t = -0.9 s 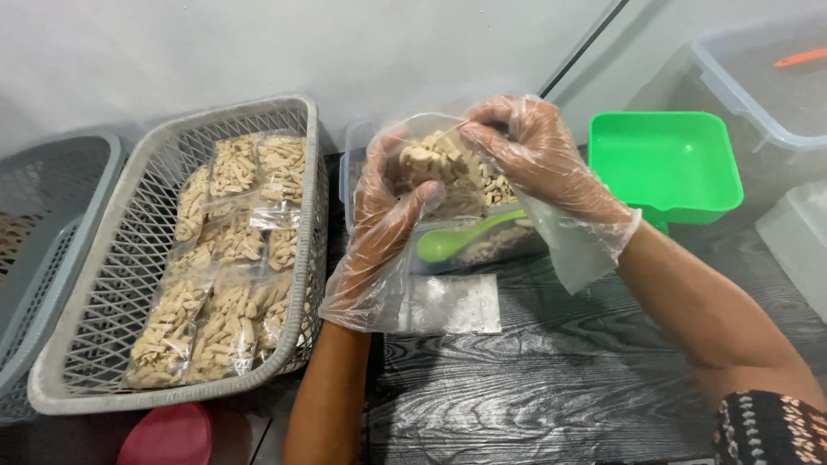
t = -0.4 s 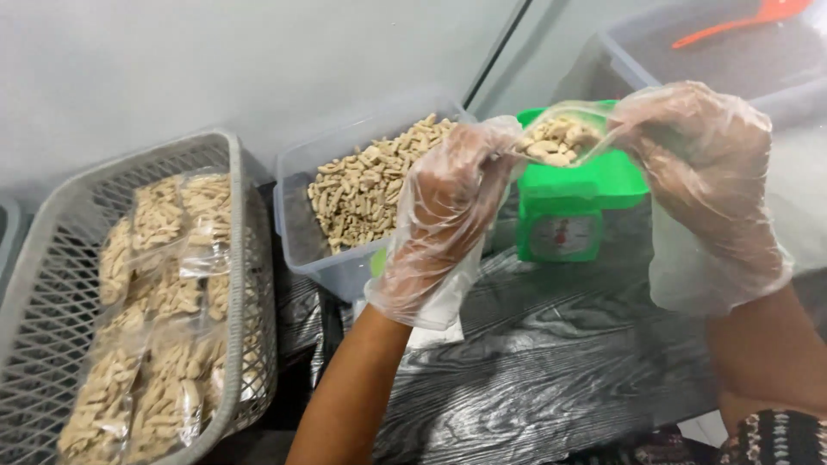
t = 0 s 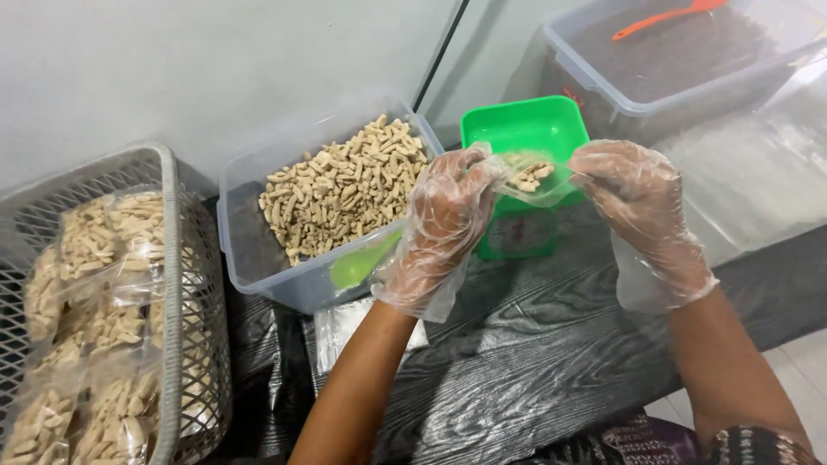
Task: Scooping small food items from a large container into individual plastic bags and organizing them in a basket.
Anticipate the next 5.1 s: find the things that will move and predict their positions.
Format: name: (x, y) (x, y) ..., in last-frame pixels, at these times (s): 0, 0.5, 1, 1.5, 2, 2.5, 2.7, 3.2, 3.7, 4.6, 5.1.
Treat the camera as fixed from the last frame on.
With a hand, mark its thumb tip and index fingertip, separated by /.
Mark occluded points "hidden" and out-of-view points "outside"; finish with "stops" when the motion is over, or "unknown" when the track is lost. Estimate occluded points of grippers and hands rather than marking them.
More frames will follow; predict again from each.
clear plastic bag of beige snack sticks: (527, 174) (527, 170) (527, 170) (527, 170) (527, 170) (527, 164) (531, 123) (418, 259) (393, 348) stops
left hand: (490, 174)/(497, 166) (436, 243)/(434, 224) (405, 338)/(403, 326) (396, 348)/(395, 338) (394, 352)/(393, 341) (392, 354)/(393, 341) (391, 353)/(391, 342) (350, 348)/(353, 312) (383, 315)/(377, 301) (375, 312)/(366, 306) (373, 312)/(368, 305)
right hand: (574, 174)/(574, 169) (613, 211)/(613, 200) (615, 218)/(619, 203) (567, 196)/(558, 189) (557, 200)/(553, 199) (556, 165)/(560, 174) (568, 102)/(566, 107) (449, 215)/(446, 215) (382, 294)/(379, 277) (389, 296)/(397, 310) (391, 295)/(399, 307)

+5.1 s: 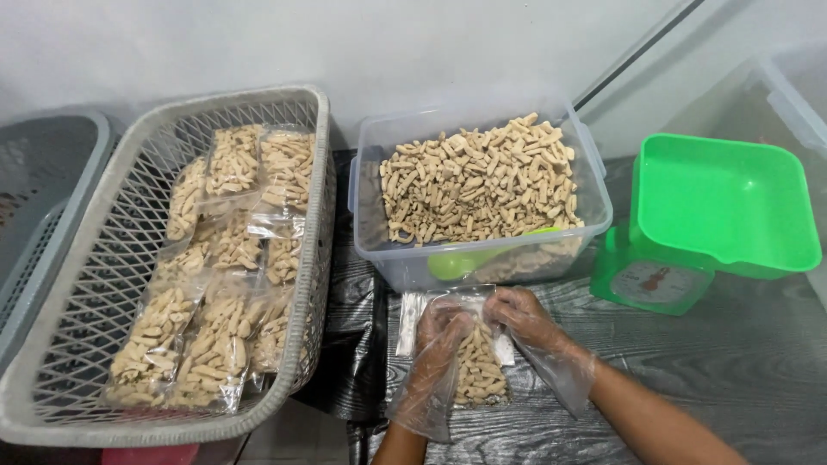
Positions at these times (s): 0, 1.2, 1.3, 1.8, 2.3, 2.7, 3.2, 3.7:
left hand: (467, 316)/(461, 307) (440, 304)/(470, 311) (443, 307)/(468, 312) (448, 314)/(461, 322) (455, 310)/(472, 314) (456, 309)/(469, 317) (454, 314)/(467, 321) (484, 333)/(470, 307)

